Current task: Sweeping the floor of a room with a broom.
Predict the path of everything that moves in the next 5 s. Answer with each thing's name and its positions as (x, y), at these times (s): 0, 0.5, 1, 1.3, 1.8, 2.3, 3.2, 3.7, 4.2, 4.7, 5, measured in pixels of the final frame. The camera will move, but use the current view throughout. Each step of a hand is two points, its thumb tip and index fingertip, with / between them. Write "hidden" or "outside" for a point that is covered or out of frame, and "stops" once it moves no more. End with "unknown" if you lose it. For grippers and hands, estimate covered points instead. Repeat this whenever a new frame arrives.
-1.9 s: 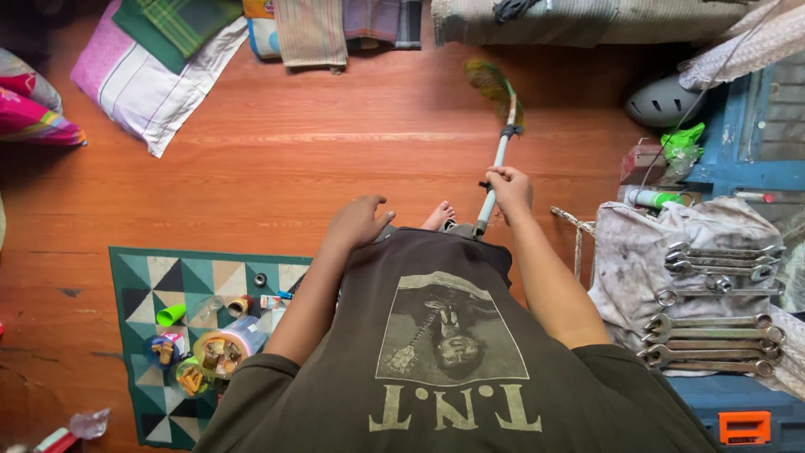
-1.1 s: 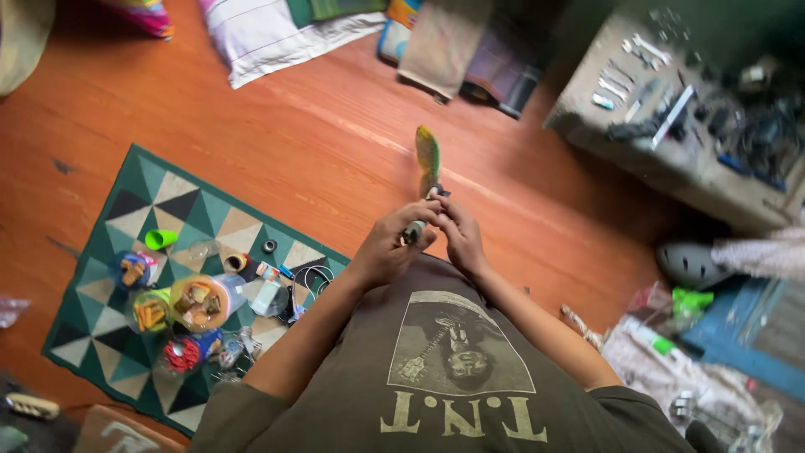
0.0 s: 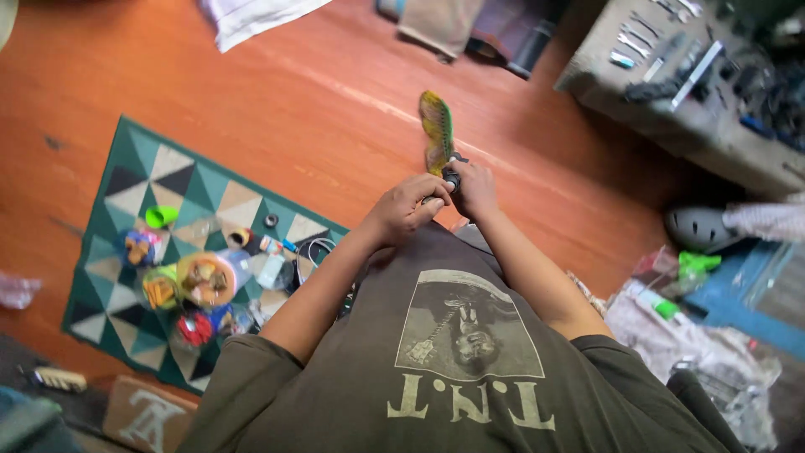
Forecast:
broom with green and yellow head: (449, 174) (623, 203) (651, 197) (640, 186) (648, 199) (629, 258) (626, 360) (605, 311) (594, 301) (666, 263) (699, 219)
left hand: (438, 203)/(442, 200) (605, 221)/(606, 224) (638, 187)/(640, 190) (598, 172)/(598, 174) (609, 172)/(607, 162) (615, 239)/(608, 220) (663, 366)/(648, 347) (620, 279)/(622, 262) (596, 223)/(596, 203) (614, 194)/(604, 175) (619, 240)/(602, 223)
right hand: (446, 185)/(448, 169) (586, 213)/(593, 203) (617, 195)/(621, 189) (589, 193)/(591, 183) (595, 198)/(595, 190) (573, 247)/(586, 241) (608, 345)/(614, 338) (556, 336)/(555, 328) (548, 351)/(543, 343) (669, 346)/(678, 333) (747, 294)/(749, 273)

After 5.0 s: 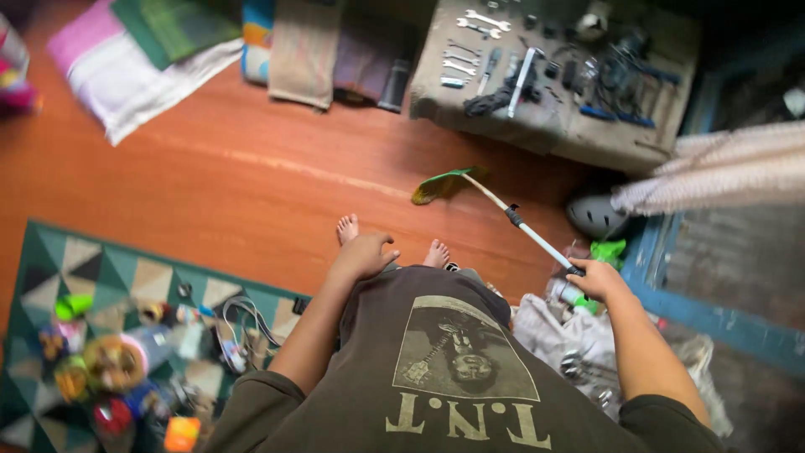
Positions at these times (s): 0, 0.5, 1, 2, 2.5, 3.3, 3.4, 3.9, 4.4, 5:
broom with green and yellow head: (513, 216) (448, 173) (332, 167) (67, 170) outside outside outside outside outside outside
left hand: (395, 255)/(386, 241) (368, 264)/(357, 258) (273, 276)/(266, 273) (84, 258)/(88, 270) outside outside outside outside outside outside
right hand: (566, 279)/(568, 258) (522, 203)/(515, 184) (402, 178)/(396, 162) (121, 160)/(130, 156) (12, 171)/(20, 171) outside outside outside outside outside

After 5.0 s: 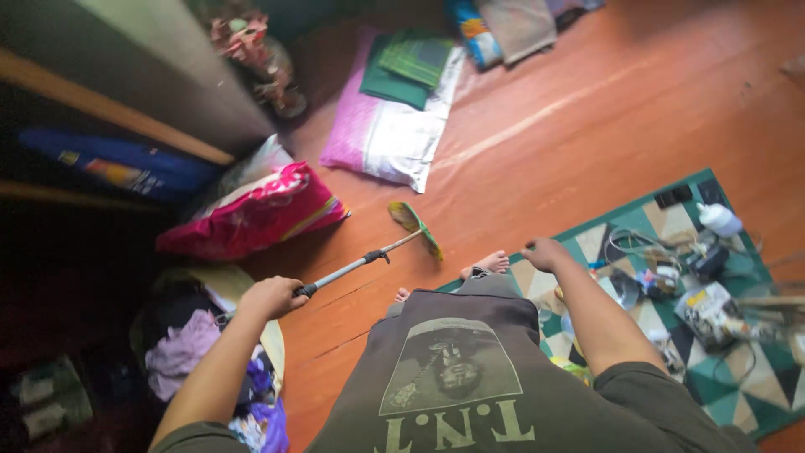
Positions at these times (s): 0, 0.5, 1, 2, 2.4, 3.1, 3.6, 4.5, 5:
broom with green and yellow head: (374, 257) (451, 217) (531, 181) (637, 116) (678, 102) (757, 73) outside outside outside
left hand: (305, 301)/(300, 295) (419, 241)/(410, 235) (522, 194)/(509, 188) (642, 73)/(644, 74) (706, 65)/(706, 62) outside outside outside outside
right hand: (521, 251)/(528, 244) (572, 249)/(578, 246) (619, 261)/(621, 262) (657, 193)/(658, 197) (725, 148)/(728, 153) outside outside outside outside

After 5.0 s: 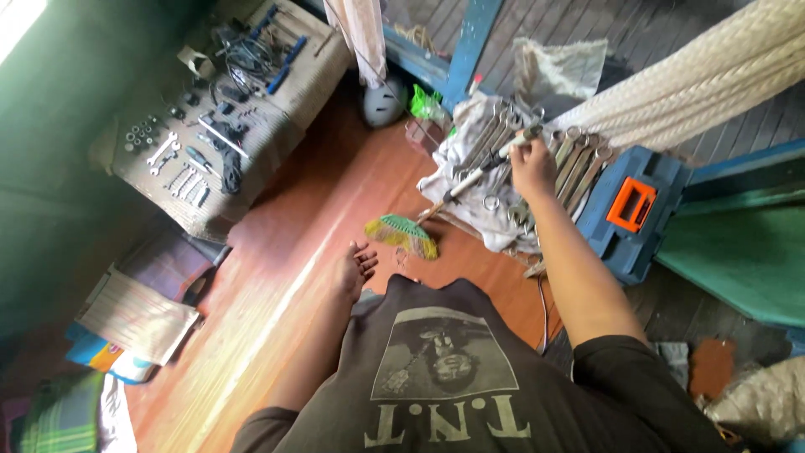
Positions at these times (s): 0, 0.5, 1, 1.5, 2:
left hand: (352, 241)/(368, 244) (336, 262)/(354, 263) (285, 279)/(300, 285) (220, 315)/(235, 321) (166, 419)/(189, 418)
right hand: (511, 146)/(518, 137) (475, 229)/(488, 215) (422, 307)/(433, 298) (333, 402)/(343, 392) outside

